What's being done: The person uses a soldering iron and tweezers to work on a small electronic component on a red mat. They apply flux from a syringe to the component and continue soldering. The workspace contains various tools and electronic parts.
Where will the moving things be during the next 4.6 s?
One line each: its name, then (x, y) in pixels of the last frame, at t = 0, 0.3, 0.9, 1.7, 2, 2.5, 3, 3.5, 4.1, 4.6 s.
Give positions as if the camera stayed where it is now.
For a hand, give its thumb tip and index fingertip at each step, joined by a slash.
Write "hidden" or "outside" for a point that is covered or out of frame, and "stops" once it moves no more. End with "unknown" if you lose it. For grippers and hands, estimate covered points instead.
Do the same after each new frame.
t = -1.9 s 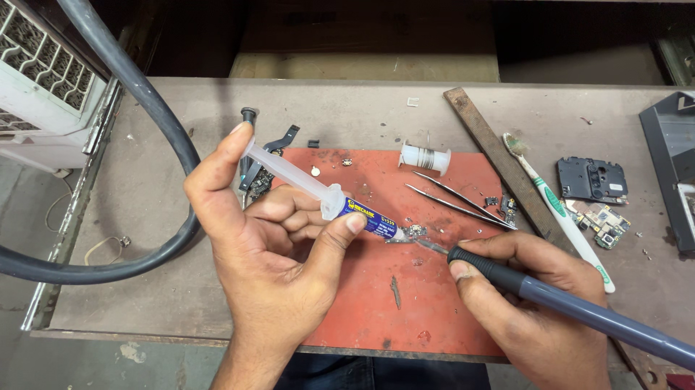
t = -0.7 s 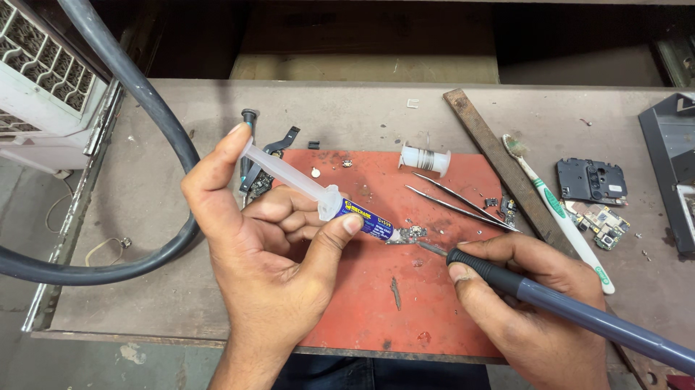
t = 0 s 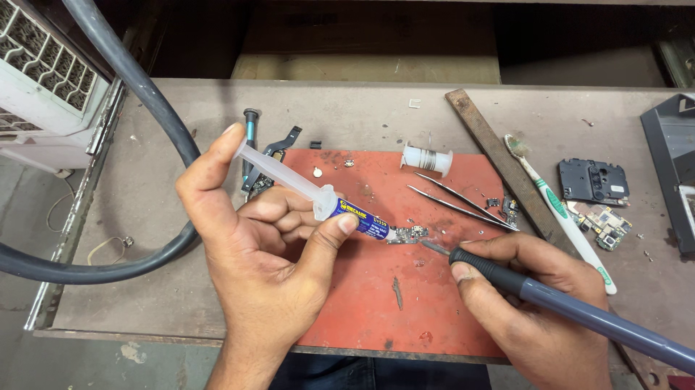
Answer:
flux paste syringe: (321, 200) (325, 200) (320, 200) (302, 206) (304, 203) (302, 202) (275, 192) (284, 198) (315, 193) (291, 201)
left hand: (344, 212)/(235, 135) (348, 211)/(236, 132) (343, 210)/(234, 132) (319, 220)/(193, 143) (324, 212)/(200, 129) (317, 220)/(200, 147) (292, 208)/(174, 140) (308, 205)/(182, 130) (333, 211)/(225, 136) (310, 215)/(189, 146)

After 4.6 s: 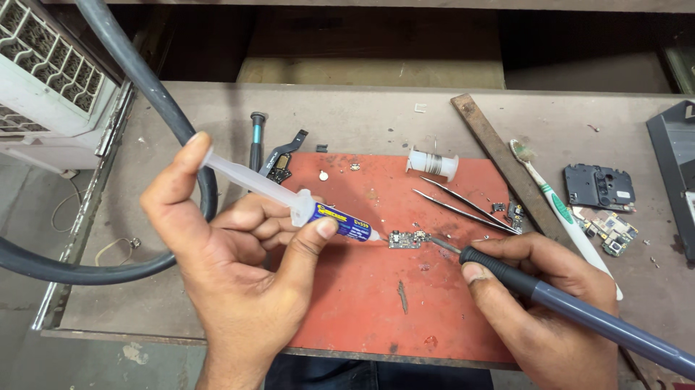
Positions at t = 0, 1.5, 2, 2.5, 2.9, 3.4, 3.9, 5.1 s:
flux paste syringe: (299, 205) (297, 204) (299, 205) (295, 197) (336, 196) (344, 193) stops
left hand: (316, 219)/(199, 150) (316, 216)/(204, 145) (317, 217)/(200, 147) (317, 210)/(182, 140) (356, 205)/(246, 126) (362, 206)/(262, 128) stops

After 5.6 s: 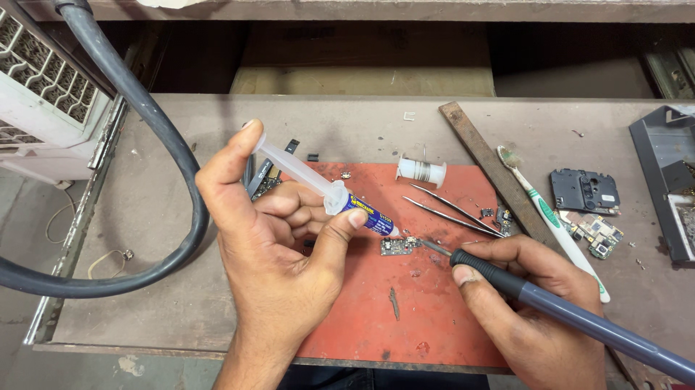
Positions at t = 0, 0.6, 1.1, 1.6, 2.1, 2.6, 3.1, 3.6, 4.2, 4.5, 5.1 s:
flux paste syringe: (333, 195) (335, 194) (360, 196) (366, 196) (370, 200) (370, 197) (371, 200) stops
left hand: (352, 210)/(251, 132) (355, 203)/(246, 122) (372, 207)/(292, 119) (374, 210)/(300, 122) (376, 211)/(305, 119) (374, 209)/(309, 116) (374, 211)/(311, 118) (372, 215)/(306, 119) (373, 215)/(318, 117) stops

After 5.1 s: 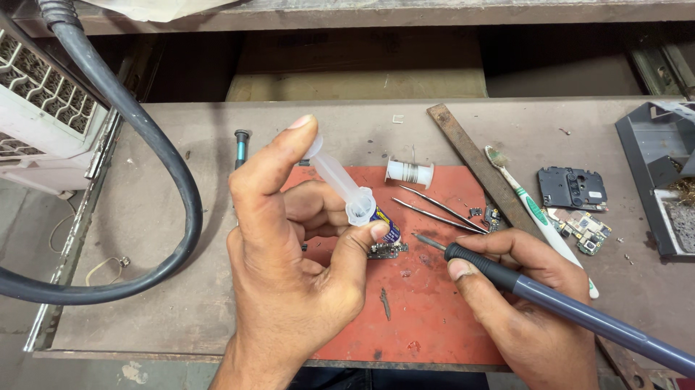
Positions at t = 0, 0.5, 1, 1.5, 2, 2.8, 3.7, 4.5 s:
flux paste syringe: (358, 204) (307, 153) (394, 173) (340, 182) (332, 186) stops
blue-handled soldering iron: (554, 303) (556, 303) (558, 307) (557, 307) (556, 306) (652, 320) (551, 301) (542, 308)
metal tweezers: (446, 216) (446, 216) (446, 216) (446, 216) (446, 216) (471, 195) (348, 226) (348, 227)
left hand: (354, 218)/(295, 122) (319, 178)/(194, 85) (349, 207)/(405, 127) (311, 199)/(349, 172) (336, 220)/(360, 182) (442, 194)/(453, 184) (365, 245)/(359, 236) (364, 244)/(347, 249)
right hand: (459, 266)/(459, 248) (457, 259)/(457, 242) (459, 271)/(460, 251) (458, 271)/(459, 251) (462, 272)/(464, 253) (617, 277)/(611, 267) (457, 264)/(458, 244) (449, 268)/(448, 246)

